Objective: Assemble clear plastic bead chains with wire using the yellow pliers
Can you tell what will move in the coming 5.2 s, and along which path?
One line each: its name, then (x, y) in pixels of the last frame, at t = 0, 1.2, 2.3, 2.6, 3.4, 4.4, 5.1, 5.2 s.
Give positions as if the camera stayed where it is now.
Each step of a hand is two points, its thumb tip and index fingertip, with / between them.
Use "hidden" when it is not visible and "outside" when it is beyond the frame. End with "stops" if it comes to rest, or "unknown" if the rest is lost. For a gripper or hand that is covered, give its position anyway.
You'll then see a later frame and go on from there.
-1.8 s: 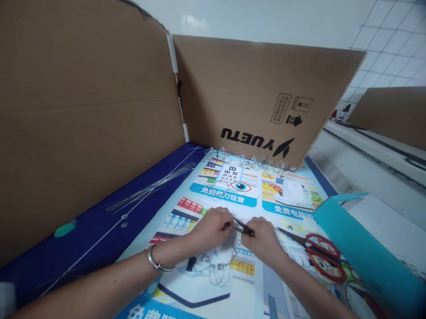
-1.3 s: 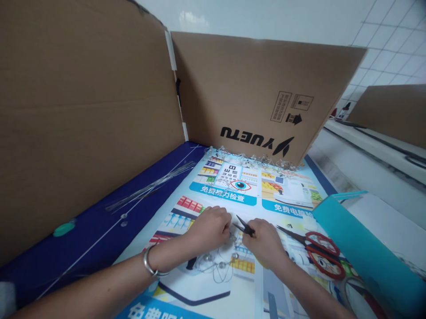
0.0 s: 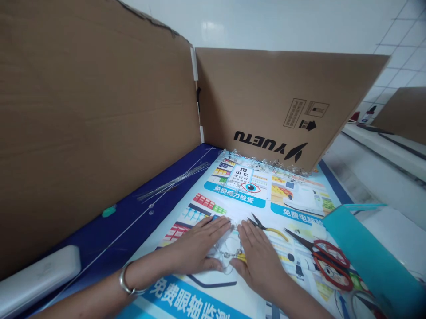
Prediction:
clear bead and wire chain: (230, 249) (243, 237) (241, 238) (242, 242) (228, 243) (228, 242) stops
left hand: (222, 272)/(234, 227) (228, 242)/(230, 246) (233, 265)/(239, 253) (224, 262)/(239, 245) (221, 258)/(230, 224) (213, 227)/(218, 217) (221, 239)/(228, 226) (221, 240)/(228, 225)
right hand: (235, 261)/(238, 228) (263, 236)/(257, 233) (252, 249)/(253, 220) (255, 253)/(254, 220) (234, 262)/(239, 228) (253, 243)/(249, 237) (244, 246)/(242, 228) (243, 246)/(242, 227)

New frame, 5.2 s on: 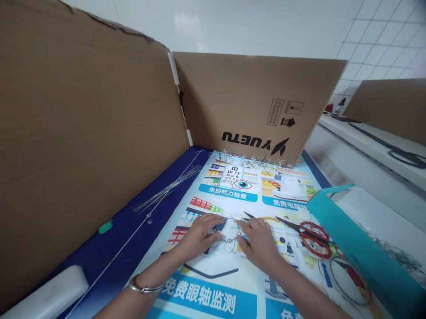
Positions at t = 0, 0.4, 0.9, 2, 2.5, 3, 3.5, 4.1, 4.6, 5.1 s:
left hand: (221, 235)/(226, 222) (217, 230)/(221, 218) (219, 242)/(223, 216) (218, 250)/(221, 214) (220, 250)/(224, 217) (219, 251)/(225, 225) (219, 247)/(225, 222) (217, 247)/(223, 225) (217, 246)/(224, 222) (218, 247)/(225, 221)
right hand: (241, 237)/(238, 221) (244, 234)/(241, 219) (237, 245)/(238, 224) (241, 245)/(243, 214) stops

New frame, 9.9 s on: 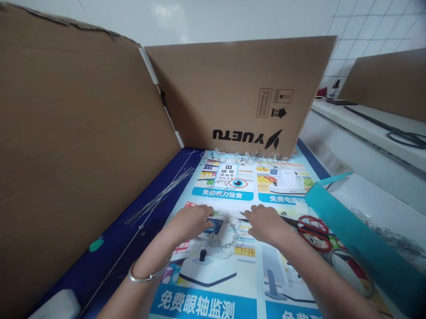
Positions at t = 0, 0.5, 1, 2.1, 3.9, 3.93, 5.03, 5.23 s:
clear bead and wire chain: (227, 235) (224, 228) (228, 216) (243, 212) (239, 206) stops
left hand: (212, 221)/(210, 218) (210, 209)/(208, 213) (210, 207)/(208, 212) (224, 195)/(225, 199) (212, 196)/(215, 194) (211, 195)/(214, 193) (196, 189)/(199, 185) (198, 190)/(202, 187)
right hand: (251, 229)/(248, 219) (257, 219)/(252, 217) (259, 222)/(257, 221) (264, 219)/(267, 216) (255, 192)/(256, 195) (255, 192)/(256, 195) (245, 180)/(247, 176) (251, 195)/(253, 191)

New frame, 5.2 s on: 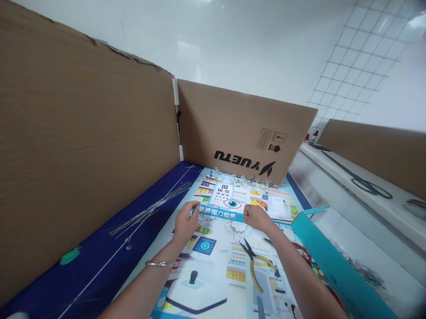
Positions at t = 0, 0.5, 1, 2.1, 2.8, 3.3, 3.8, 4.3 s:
left hand: (198, 206)/(201, 203) (205, 212)/(209, 208) (231, 237)/(235, 230) (228, 242)/(230, 245) (228, 248)/(229, 252) (228, 247)/(229, 252) (230, 248)/(229, 249) (233, 253)/(232, 256)
right hand: (245, 217)/(246, 213) (243, 209)/(244, 205) (238, 204)/(239, 201) (233, 258)/(232, 235) (235, 256)/(232, 247) (235, 256)/(232, 245) (271, 202)/(265, 200) unknown

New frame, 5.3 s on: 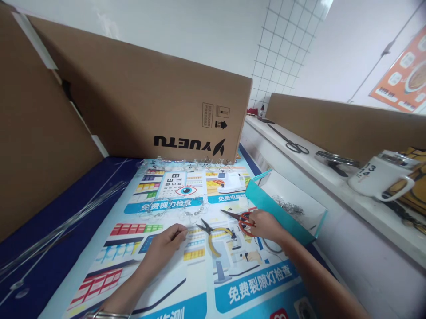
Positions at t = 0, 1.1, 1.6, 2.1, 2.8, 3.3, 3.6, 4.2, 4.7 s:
red-handled scissors: (243, 221) (225, 193) stops
tangled thin silver wire: hidden hidden hidden hidden (240, 246) (205, 278) (196, 268) stops
left hand: (187, 232)/(187, 236) (83, 202)/(88, 201) unknown
right hand: (253, 226)/(254, 226) (243, 219)/(242, 207) unknown

